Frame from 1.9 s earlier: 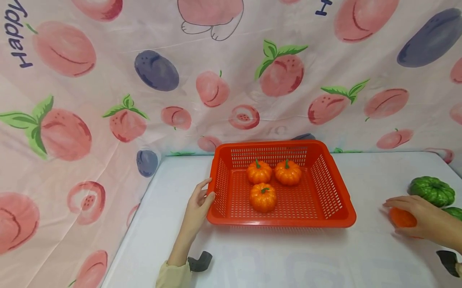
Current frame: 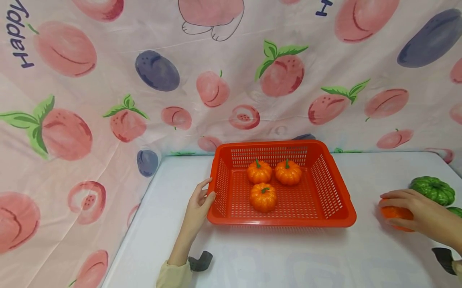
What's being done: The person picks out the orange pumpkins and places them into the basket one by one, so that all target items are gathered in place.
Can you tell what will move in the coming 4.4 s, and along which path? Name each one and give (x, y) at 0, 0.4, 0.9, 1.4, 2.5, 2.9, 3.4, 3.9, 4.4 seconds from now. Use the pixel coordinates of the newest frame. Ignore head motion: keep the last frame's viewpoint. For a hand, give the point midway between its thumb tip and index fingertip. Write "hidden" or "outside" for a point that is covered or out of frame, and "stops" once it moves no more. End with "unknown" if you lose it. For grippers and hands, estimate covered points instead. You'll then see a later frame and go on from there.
orange pumpkin: (400, 216) (396, 213) (387, 203) (380, 197) (356, 182) (347, 180) (332, 180) (320, 183) (311, 184)
right hand: (384, 218) (382, 217) (373, 210) (366, 203) (346, 189) (337, 186) (321, 189) (310, 193) (300, 193)

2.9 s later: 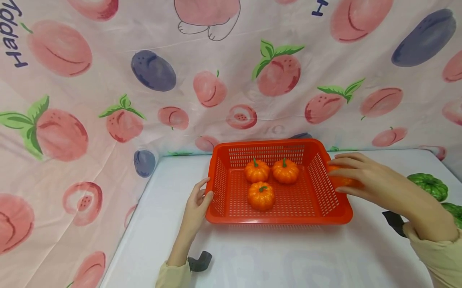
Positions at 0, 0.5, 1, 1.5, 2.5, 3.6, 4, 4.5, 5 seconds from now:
orange pumpkin: (344, 178) (329, 178) (317, 181) (308, 183) (300, 186) (296, 193) (294, 195) stops
right hand: (333, 185) (318, 187) (307, 191) (297, 192) (291, 192) (283, 194) (281, 195) stops

